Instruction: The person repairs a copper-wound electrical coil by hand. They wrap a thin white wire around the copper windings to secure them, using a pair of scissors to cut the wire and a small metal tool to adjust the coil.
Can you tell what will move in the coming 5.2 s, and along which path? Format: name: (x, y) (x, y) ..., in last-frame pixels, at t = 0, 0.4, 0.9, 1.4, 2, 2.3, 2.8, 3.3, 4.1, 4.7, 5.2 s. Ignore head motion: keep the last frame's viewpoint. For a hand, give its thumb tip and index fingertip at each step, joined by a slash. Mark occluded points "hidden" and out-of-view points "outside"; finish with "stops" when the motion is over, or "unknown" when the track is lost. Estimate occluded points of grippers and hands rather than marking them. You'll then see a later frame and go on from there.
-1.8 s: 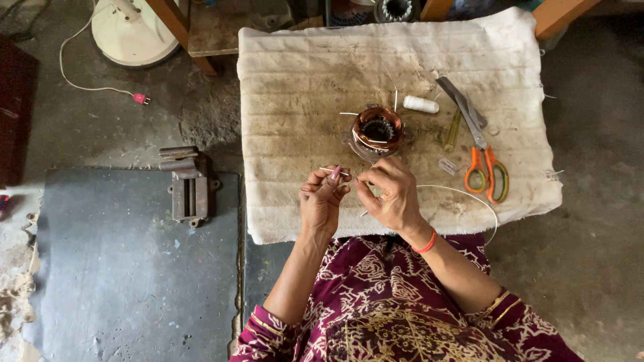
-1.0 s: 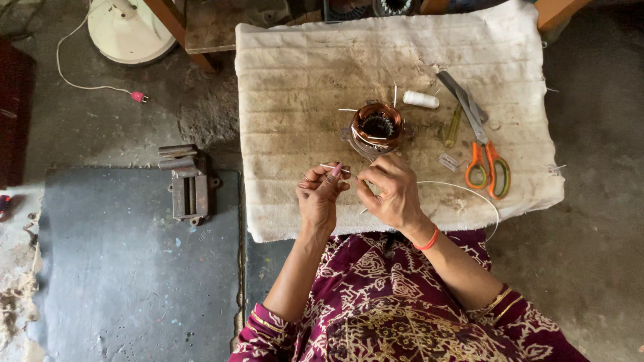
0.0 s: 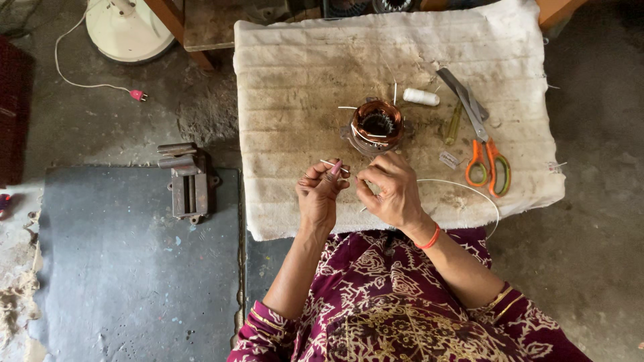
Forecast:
right hand: (356, 182)/(363, 181) (359, 182)/(364, 181) (355, 179)/(359, 175) (363, 175)/(363, 170) (348, 185)/(348, 164) (353, 174)/(348, 166) (347, 175)/(346, 162) (359, 167)/(350, 163) (348, 176)/(346, 170) stops

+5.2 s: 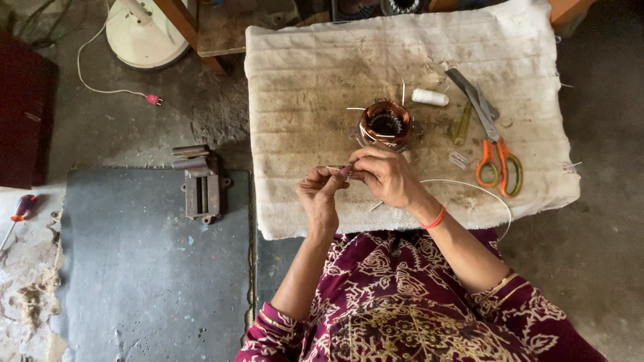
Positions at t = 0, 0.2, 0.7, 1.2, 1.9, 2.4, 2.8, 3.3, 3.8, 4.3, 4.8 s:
short white insulating sleeve: (338, 169) (334, 168) (334, 169) (343, 176) (363, 179) (368, 156) (369, 150) stops
left hand: (342, 170)/(341, 171) (339, 170)/(338, 172) (340, 170)/(337, 172) (349, 173)/(345, 171) (360, 180)/(360, 173) (370, 159)/(364, 157) (373, 153)/(366, 150) (373, 147)/(365, 145) (349, 157)/(346, 152) (344, 156)/(342, 152) (343, 155)/(342, 150)
right hand: (354, 178)/(352, 168) (357, 178)/(355, 164) (354, 173)/(357, 168) (360, 175)/(357, 158) (364, 193)/(363, 185) (357, 194)/(359, 188) (356, 196)/(359, 189) (352, 193)/(354, 187) (395, 192)/(398, 180) (441, 163)/(444, 164) (441, 163)/(446, 163)

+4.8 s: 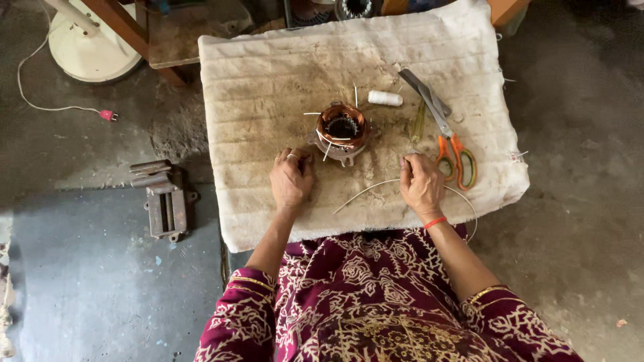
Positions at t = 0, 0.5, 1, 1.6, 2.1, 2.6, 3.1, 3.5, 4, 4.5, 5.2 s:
right hand: (402, 161)/(407, 160) (402, 159)/(405, 158) (357, 153)/(364, 157) (365, 164)/(370, 171) (408, 144)/(413, 148) (397, 141)/(400, 142) (392, 137)/(396, 129) (374, 121)/(370, 109) (394, 166)/(400, 165) (384, 172)/(387, 166) (384, 170)/(387, 167)

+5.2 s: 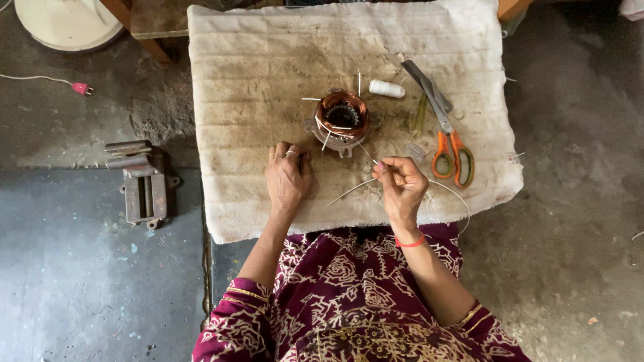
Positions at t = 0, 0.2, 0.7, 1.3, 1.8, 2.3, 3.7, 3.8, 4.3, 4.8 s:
short white insulating sleeve: (378, 165) (378, 164) (378, 165) (377, 164) (377, 165) (376, 163) (363, 150) (363, 151) (365, 153) (359, 145)
right hand: (380, 164)/(384, 161) (380, 164)/(383, 161) (379, 165)/(382, 160) (379, 165)/(382, 162) (378, 165)/(381, 161) (377, 163)/(379, 159) (365, 145)/(369, 144) (366, 144)/(368, 142) (366, 157)/(367, 155) (362, 151)/(363, 151)

